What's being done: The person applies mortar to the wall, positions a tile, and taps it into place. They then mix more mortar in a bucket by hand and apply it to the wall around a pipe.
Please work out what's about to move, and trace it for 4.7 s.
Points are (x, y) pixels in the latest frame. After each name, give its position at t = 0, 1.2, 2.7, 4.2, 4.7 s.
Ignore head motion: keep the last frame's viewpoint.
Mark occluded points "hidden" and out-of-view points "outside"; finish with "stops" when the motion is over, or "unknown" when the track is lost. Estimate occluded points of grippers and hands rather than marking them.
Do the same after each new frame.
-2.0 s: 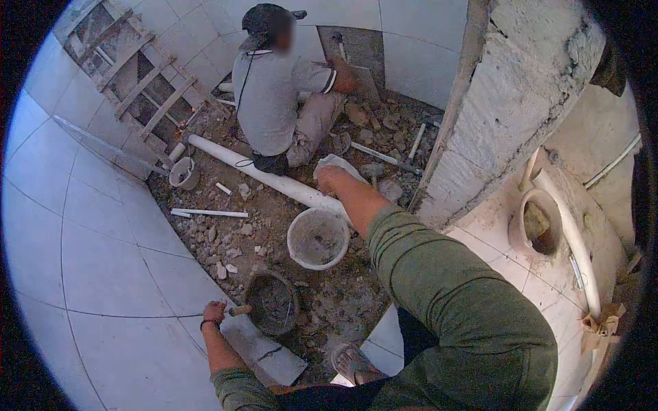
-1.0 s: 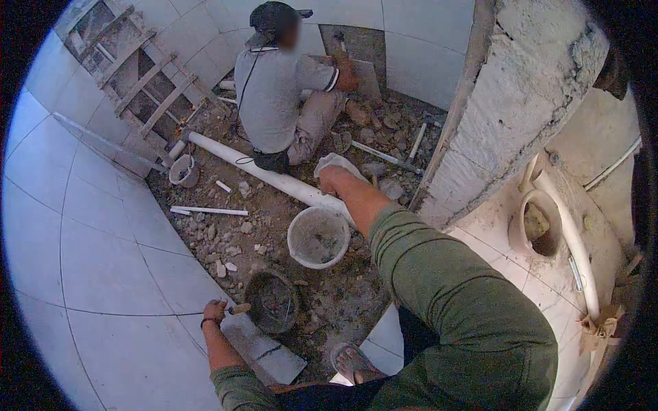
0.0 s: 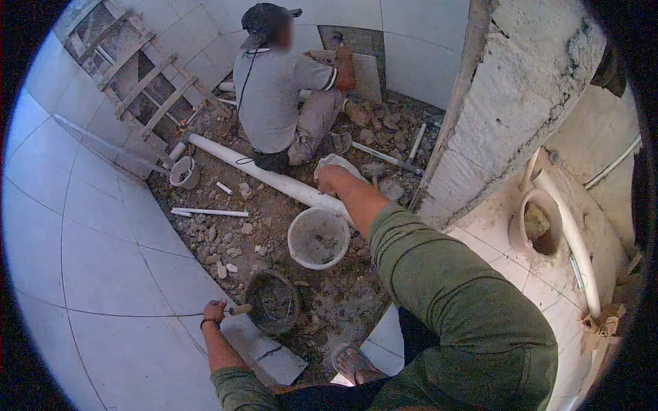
translucent plastic bag: (333, 161) (334, 162) (335, 161) (333, 163) (345, 195)

